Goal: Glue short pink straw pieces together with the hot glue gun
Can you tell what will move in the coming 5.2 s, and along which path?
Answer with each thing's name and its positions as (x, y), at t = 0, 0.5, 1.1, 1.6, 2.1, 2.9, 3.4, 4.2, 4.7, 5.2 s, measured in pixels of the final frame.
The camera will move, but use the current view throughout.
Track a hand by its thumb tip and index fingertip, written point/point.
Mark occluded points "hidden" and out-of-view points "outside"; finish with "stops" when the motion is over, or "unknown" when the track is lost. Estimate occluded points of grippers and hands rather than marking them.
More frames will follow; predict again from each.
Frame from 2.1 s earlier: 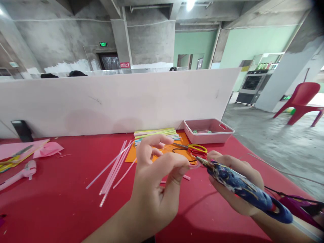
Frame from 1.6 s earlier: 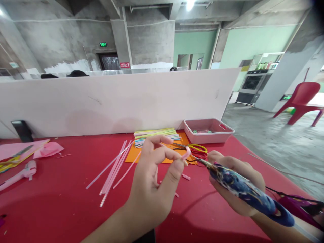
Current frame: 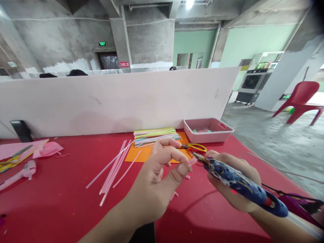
blue hot glue gun: (240, 184) (250, 187) (250, 167) (256, 164) (253, 154) (227, 180) (234, 182) (239, 179) (243, 178) (246, 179)
short curled pink straw piece: (192, 161) (192, 156) (199, 163) (207, 172) (210, 176) (185, 148) (189, 150) (189, 153) stops
left hand: (187, 163)/(186, 175) (186, 159)/(186, 171) (175, 164)/(189, 168) (184, 170)/(196, 175) (183, 173)/(199, 179) (177, 156)/(182, 163) (179, 159)/(186, 163) stops
right hand: (207, 175)/(214, 178) (211, 172)/(217, 178) (210, 166)/(207, 153) (206, 177)/(209, 160) (216, 165)/(214, 162) (200, 168)/(205, 172) (201, 171)/(205, 173) (206, 173)/(210, 179) (205, 170)/(207, 173) (206, 169)/(204, 167)

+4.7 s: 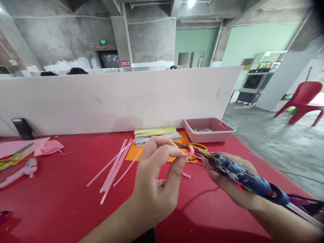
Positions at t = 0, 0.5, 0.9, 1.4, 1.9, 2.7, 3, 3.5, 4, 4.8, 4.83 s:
blue hot glue gun: (245, 178) (248, 179) (242, 185) (242, 184) (245, 183) (244, 183) (244, 180) (238, 185) (238, 184) (241, 180) (241, 180)
right hand: (206, 170)/(208, 172) (207, 168)/(205, 166) (205, 178)/(210, 181) (207, 178)/(214, 180) (210, 173)/(213, 178) (208, 172)/(216, 179) (207, 171)/(215, 176) (206, 179)/(214, 177) (204, 176)/(208, 172) (206, 172)/(214, 176) (206, 172)/(214, 176)

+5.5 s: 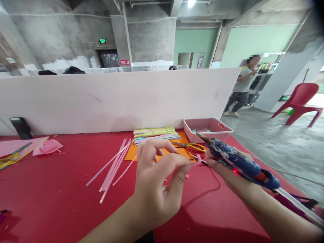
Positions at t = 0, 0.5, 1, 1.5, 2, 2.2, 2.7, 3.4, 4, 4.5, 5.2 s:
blue hot glue gun: (239, 162) (214, 181) (208, 212) stops
short curled pink straw piece: (198, 161) (148, 170) (158, 167) (194, 158) (187, 169) (188, 170) (188, 155) (198, 169) (199, 177) (198, 181) (170, 156)
left hand: (181, 163)/(188, 168) (143, 171)/(145, 173) (152, 169)/(155, 171) (183, 157)/(189, 165) (171, 163)/(182, 172) (168, 165)/(179, 175) (186, 158)/(187, 167) (198, 175)/(192, 183) (195, 180)/(196, 190) (180, 176)/(192, 182) (163, 160)/(168, 161)
right hand: (206, 160)/(205, 159) (202, 181)/(201, 179) (228, 209)/(203, 197) (197, 162)/(193, 159) (194, 169)/(194, 170) (194, 170)/(195, 172) (197, 157)/(190, 156) (200, 163)/(198, 170) (204, 173)/(196, 171) (205, 182)/(199, 179) (195, 150)/(190, 138)

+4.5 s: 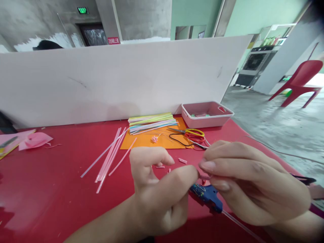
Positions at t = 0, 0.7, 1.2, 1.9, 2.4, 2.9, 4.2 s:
blue hot glue gun: (207, 196) (207, 196) (207, 196) (207, 196) (207, 196) (207, 196) (213, 186)
short curled pink straw piece: (204, 177) (167, 143) (146, 167) hidden hidden (147, 167) (147, 167)
short flat pink straw piece: (183, 161) (183, 161) (183, 161) (180, 159) (178, 159) (173, 173) (171, 167)
left hand: (179, 169)/(194, 175) (159, 149)/(164, 150) (143, 167)/(143, 169) (150, 154)/(151, 158) (167, 161)/(168, 163) (174, 175)/(174, 177) (168, 171)/(171, 179)
right hand: (212, 177)/(204, 175) (197, 135)/(190, 122) (183, 158)/(181, 151) (179, 161)/(177, 155) (176, 157)/(176, 154) (173, 169)/(173, 168) (203, 181)/(202, 178)

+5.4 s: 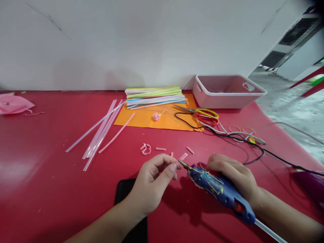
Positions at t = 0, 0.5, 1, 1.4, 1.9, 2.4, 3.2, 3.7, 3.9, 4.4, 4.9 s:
blue hot glue gun: (220, 191) (221, 191) (221, 191) (222, 191) (224, 188) (219, 192) (222, 189) (223, 187) (203, 167) (203, 179) (196, 172)
short flat pink straw piece: (183, 157) (184, 158) (184, 158) (183, 158) (183, 158) (183, 158) (182, 158) (180, 159) (178, 156) (186, 163) (193, 182)
left hand: (177, 164)/(178, 170) (178, 163)/(178, 171) (177, 163)/(178, 172) (177, 163)/(178, 172) (176, 163)/(177, 172) (176, 163)/(178, 170) (176, 164)/(177, 170) (176, 164)/(176, 172) (173, 160)/(173, 169) (179, 169)/(180, 178) (191, 189)/(193, 182)
right hand: (210, 190)/(207, 175) (209, 192)/(207, 177) (210, 187)/(208, 176) (210, 187)/(208, 175) (211, 186)/(208, 174) (211, 193)/(207, 177) (211, 187)/(208, 175) (211, 182)/(208, 172) (209, 172)/(203, 159) (207, 174)/(205, 164) (200, 182)/(201, 184)

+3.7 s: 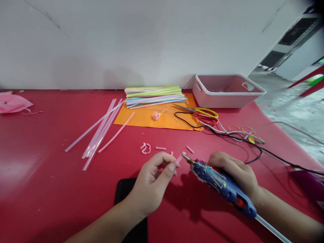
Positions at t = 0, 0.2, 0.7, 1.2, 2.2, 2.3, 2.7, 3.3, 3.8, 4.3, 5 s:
blue hot glue gun: (223, 186) (203, 166) (203, 179) (196, 171) (196, 171) (196, 171) (196, 171) (196, 171) (196, 171) (201, 177) (211, 181)
short flat pink straw piece: (180, 158) (178, 155) (186, 162) (192, 181) (197, 184) (199, 185) (199, 181) (196, 182) (193, 181) (178, 160) (172, 155)
left hand: (176, 163)/(176, 171) (173, 160)/(173, 168) (179, 168)/(179, 177) (191, 188)/(193, 181) (190, 188)/(191, 196) (191, 190)/(191, 199) (192, 186)/(191, 192) (193, 186)/(190, 194) (191, 185)/(187, 193) (179, 166)/(174, 176) (174, 158)/(171, 166)
right hand: (211, 181)/(208, 171) (209, 171)/(203, 158) (207, 173)/(205, 164) (200, 181)/(201, 183) (202, 180)/(205, 183) (207, 174)/(211, 179) (201, 181)/(203, 178) (201, 181)/(201, 183) (202, 181)/(198, 184) (225, 177)/(200, 166) (214, 181)/(208, 166)

